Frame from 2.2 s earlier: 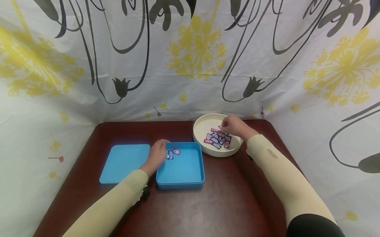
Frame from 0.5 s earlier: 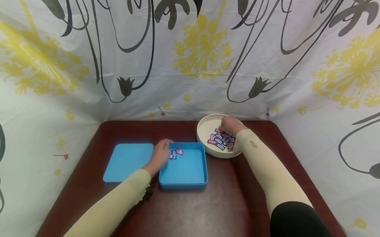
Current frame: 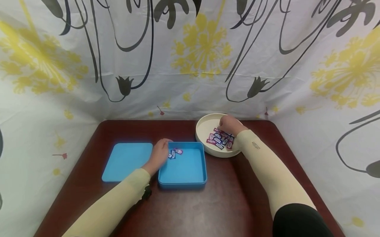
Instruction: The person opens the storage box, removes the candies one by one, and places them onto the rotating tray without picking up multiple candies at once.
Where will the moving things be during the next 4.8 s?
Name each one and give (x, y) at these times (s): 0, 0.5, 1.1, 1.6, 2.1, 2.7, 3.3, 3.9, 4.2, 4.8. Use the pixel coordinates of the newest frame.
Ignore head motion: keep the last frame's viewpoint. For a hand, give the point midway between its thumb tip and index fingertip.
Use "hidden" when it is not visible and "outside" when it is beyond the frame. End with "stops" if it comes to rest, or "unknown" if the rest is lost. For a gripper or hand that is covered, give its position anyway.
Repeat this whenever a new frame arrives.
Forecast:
pink and white wrapped candy: (179, 151) (179, 151) (179, 151) hidden hidden hidden hidden hidden hidden (189, 140)
right hand: (223, 129) (215, 127) (185, 144) (180, 152) (180, 154) (180, 153) (180, 154) (181, 154) (181, 154) (192, 139)

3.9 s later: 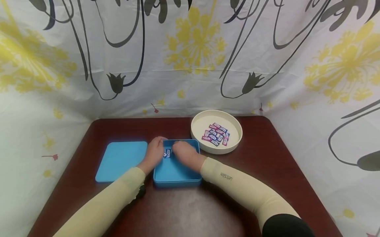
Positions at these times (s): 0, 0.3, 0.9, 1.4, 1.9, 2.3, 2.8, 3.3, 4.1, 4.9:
pink and white wrapped candy: hidden hidden (184, 138) (203, 123) (204, 126) stops
right hand: (176, 152) (176, 152) (186, 137) (207, 124) (209, 126) (209, 128) (209, 129) (208, 128) (176, 144) (170, 155)

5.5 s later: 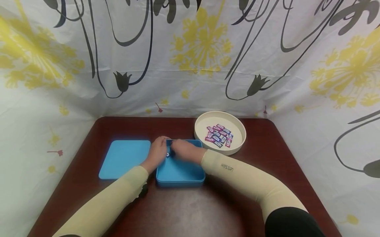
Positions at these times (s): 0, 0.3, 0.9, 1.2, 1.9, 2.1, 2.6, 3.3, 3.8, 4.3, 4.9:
blue and white wrapped candy: hidden hidden hidden hidden (177, 149) (177, 149) (189, 137) (211, 122) (214, 119) (214, 122) hidden
right hand: (175, 154) (175, 155) (175, 157) (175, 157) (179, 154) (180, 153) (192, 139) (215, 122) (219, 118) (217, 120) (217, 126)

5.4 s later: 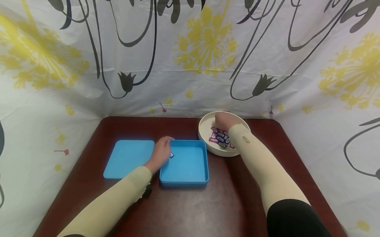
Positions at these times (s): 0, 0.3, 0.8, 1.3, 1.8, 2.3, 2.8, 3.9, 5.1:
right hand: (220, 126) (219, 127) (219, 123) (205, 127) (180, 148) (174, 152) (173, 156) (175, 155) (177, 157)

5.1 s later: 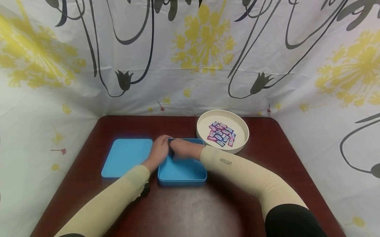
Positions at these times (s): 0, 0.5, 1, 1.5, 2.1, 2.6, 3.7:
blue and white wrapped candy: (172, 153) (175, 150) (181, 142) (189, 137) (204, 127) (207, 124) hidden
right hand: (175, 156) (176, 153) (183, 146) (189, 141) (205, 131) (210, 128) unknown

